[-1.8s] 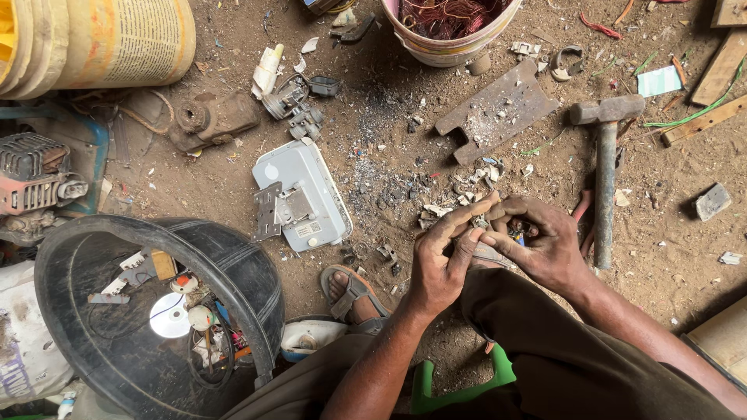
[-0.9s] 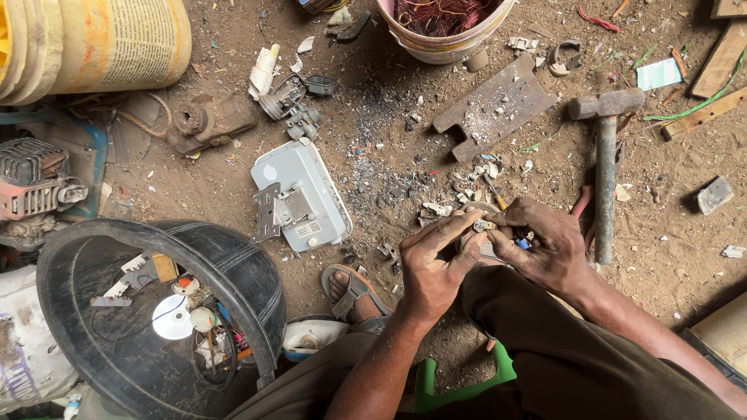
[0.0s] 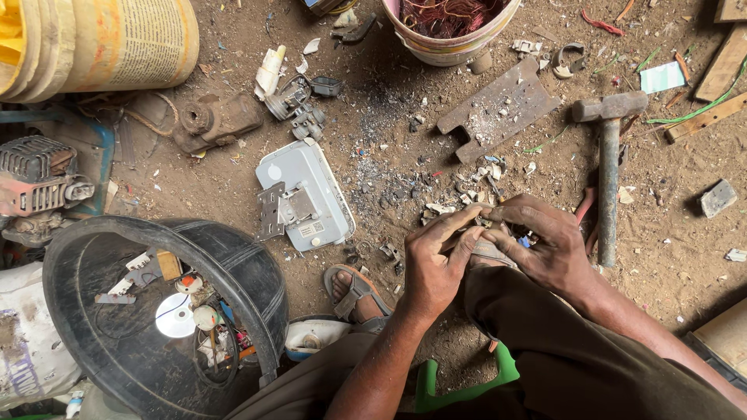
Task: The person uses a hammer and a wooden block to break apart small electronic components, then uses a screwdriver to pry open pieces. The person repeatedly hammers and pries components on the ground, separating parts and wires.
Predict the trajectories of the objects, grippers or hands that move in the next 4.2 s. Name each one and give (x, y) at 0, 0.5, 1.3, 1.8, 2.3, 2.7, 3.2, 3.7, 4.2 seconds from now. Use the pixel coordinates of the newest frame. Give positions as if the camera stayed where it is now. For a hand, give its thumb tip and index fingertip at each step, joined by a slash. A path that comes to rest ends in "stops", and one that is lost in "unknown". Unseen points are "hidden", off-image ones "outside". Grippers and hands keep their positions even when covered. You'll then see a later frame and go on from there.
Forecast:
screwdriver with yellow shaft and blue handle: (517, 230) (517, 230) (517, 230) (517, 230) (504, 251) (469, 265) (382, 301) (414, 297) (423, 309)
small metal electrical component: (484, 222) (483, 225) (485, 222) (444, 208) (449, 227) (439, 225) (431, 221) stops
left hand: (478, 231)/(479, 208) (480, 237)/(481, 215) (483, 230)/(480, 219) (435, 209)/(438, 195) (442, 237)/(448, 214) (431, 232)/(440, 209) (426, 228)/(434, 205) (432, 231)/(440, 209) (427, 226)/(437, 205)
right hand: (490, 237)/(492, 213) (493, 233)/(496, 217) (492, 233)/(493, 216) (543, 188)/(541, 178) (509, 225)/(514, 219) (530, 229)/(529, 215) (524, 256)/(504, 233) (532, 257)/(509, 231) (518, 257)/(497, 227)

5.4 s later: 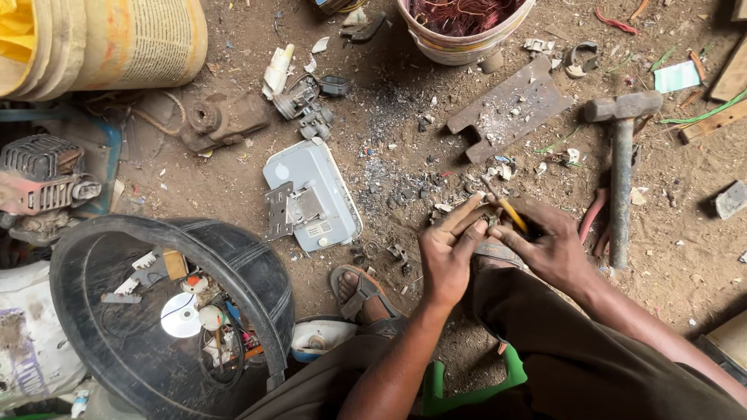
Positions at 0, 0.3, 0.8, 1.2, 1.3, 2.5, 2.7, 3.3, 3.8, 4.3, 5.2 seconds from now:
screwdriver with yellow shaft and blue handle: (515, 217) (526, 213) (535, 218) (534, 209) (535, 209) (538, 222) (552, 217) (534, 224) (526, 219) (527, 226) (552, 216)
small metal electrical component: (490, 212) (493, 218) (498, 224) (497, 221) (499, 221) (504, 230) (499, 223) (500, 224) (484, 228) (497, 230) (503, 226)
left hand: (482, 222)/(478, 194) (482, 222)/(486, 200) (495, 232)/(495, 214) (496, 232)/(496, 216) (498, 232)/(496, 215) (487, 235)/(496, 232) (488, 236)/(492, 224) (494, 235)/(495, 219) (484, 231)/(483, 220) (489, 235)/(491, 224) (496, 239)/(499, 227)
right hand: (500, 235)/(504, 203) (502, 231)/(503, 210) (509, 238)/(512, 217) (510, 228)/(509, 216) (510, 227)/(511, 215) (514, 247)/(510, 219) (509, 242)/(517, 224) (509, 237)/(513, 229) (527, 227)/(522, 219) (504, 243)/(499, 220) (516, 238)/(514, 219)

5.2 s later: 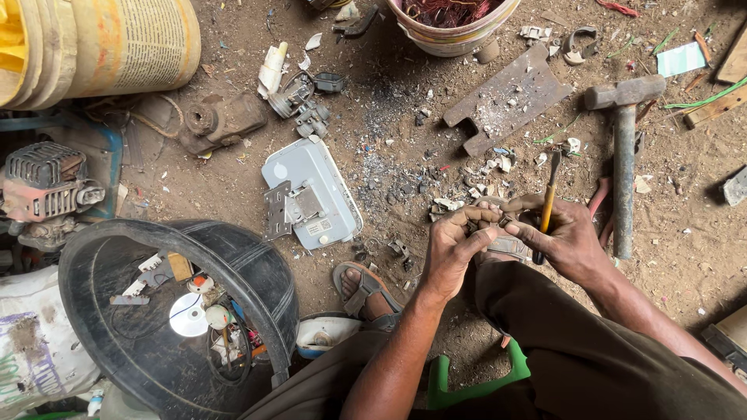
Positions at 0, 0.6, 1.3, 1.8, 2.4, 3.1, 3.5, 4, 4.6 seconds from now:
screwdriver with yellow shaft and blue handle: (547, 208) (541, 218) (539, 233) (534, 232) (538, 224) (591, 64) (509, 220) (523, 191) (512, 178)
left hand: (490, 234)/(493, 221) (500, 232)/(489, 229) (493, 231)/(489, 230) (499, 239)/(488, 216) (492, 232)/(489, 218) (409, 205)/(455, 172) (440, 219)/(459, 171) (428, 207)/(441, 177) (403, 216)/(397, 197)
right hand: (512, 231)/(510, 212) (506, 238)/(508, 216) (505, 239)/(509, 217) (506, 241)/(506, 218) (514, 221)/(508, 216) (545, 51)/(538, 69) (475, 228)/(479, 208) (509, 197)/(506, 203) (504, 193)/(506, 185)

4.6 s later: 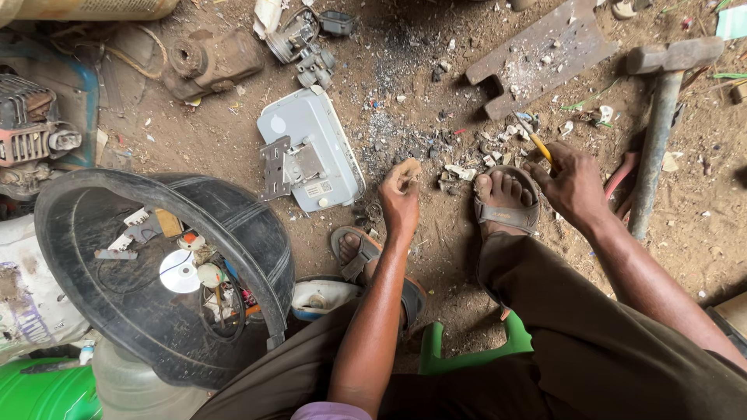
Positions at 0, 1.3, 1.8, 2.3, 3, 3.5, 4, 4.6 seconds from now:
screwdriver with yellow shaft and blue handle: (543, 149) (518, 166) (603, 168) (575, 181) (595, 167) (581, 183) (585, 183) (590, 183)
white electrical component with green wire: (459, 173) (481, 186) (566, 191) (523, 188) (540, 180) (526, 191) stops
left hand: (416, 181)/(412, 160) (448, 195)/(448, 188) (432, 203)/(430, 201) (439, 195)/(436, 188) (491, 187)/(497, 186) (519, 205)/(514, 186) (516, 205)/(515, 185) (516, 203)/(517, 191)
right hand: (532, 166)/(534, 157) (496, 184)/(490, 173) (573, 181)/(571, 182) (550, 192)/(558, 179) (550, 177)/(560, 162) (532, 210)/(533, 178) (536, 206)/(536, 179) (538, 211)/(540, 172)

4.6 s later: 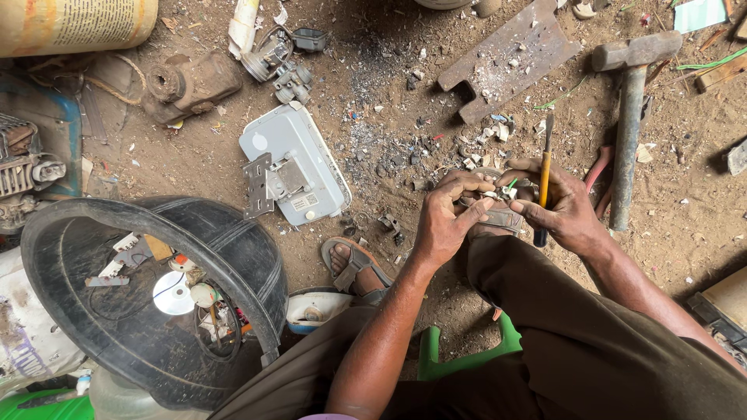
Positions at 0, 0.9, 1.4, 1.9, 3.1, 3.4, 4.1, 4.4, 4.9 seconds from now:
steel hammer: (629, 115) (629, 115) (631, 112) (528, 95) (532, 97) (548, 86) (586, 123) (580, 127) (577, 135)
screwdriver with yellow shaft and blue handle: (545, 181) (541, 147) (536, 161) stops
white electrical component with green wire: (504, 191) (492, 125) (496, 82) (484, 85) (460, 88) (472, 92) (494, 61) hidden hidden
left hand: (490, 202)/(491, 189) (481, 137)/(479, 128) (488, 94)/(484, 78) (480, 89)/(473, 85) (465, 97)/(451, 78) (465, 93)/(450, 77) (492, 63)/(492, 48) (508, 1)/outside (411, 150)/(402, 127)
right hand: (514, 207)/(514, 168) (557, 164)/(568, 142) (626, 143)/(630, 140) (541, 125)/(544, 85) (544, 128)/(551, 84) (561, 115)/(566, 76) (597, 149)/(613, 120) (586, 158)/(598, 139) (533, 169)/(531, 149)

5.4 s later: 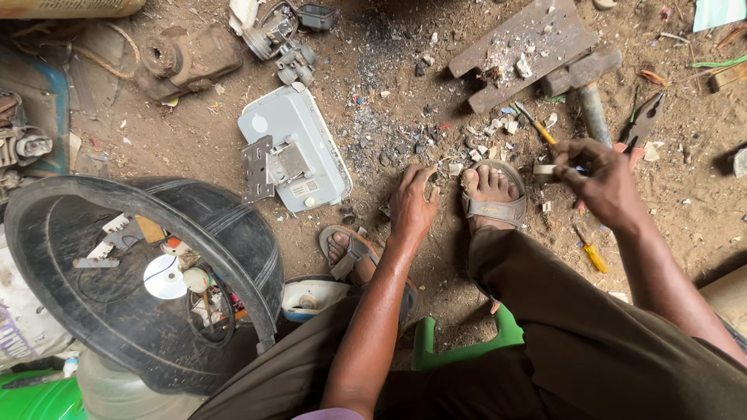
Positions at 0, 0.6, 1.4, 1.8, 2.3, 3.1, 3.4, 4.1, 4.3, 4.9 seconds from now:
steel hammer: (595, 119) (595, 119) (595, 119) (595, 119) (595, 119) (595, 113) (594, 123) (545, 128) (558, 135) (568, 143)
round white plastic piece: (545, 171) (543, 176) (506, 174) (499, 147) (460, 40) (452, 86) (504, 80) (489, 93) (498, 94) (490, 100)
left hand: (439, 191)/(432, 169) (436, 187)/(432, 182) (515, 182)/(502, 172) (501, 158)/(496, 138) (464, 63)/(452, 40) (448, 103)/(443, 90) (506, 99)/(499, 80) (494, 119)/(491, 95) (495, 115)/(486, 89) (492, 112)/(482, 93)
right hand: (560, 168)/(557, 153) (568, 173)/(564, 150) (523, 184)/(511, 173) (557, 156)/(559, 148) (529, 111)/(548, 65) (573, 133)/(582, 120) (592, 153)/(602, 148) (541, 154)/(552, 140) (558, 163)/(562, 156) (568, 165)/(574, 159)

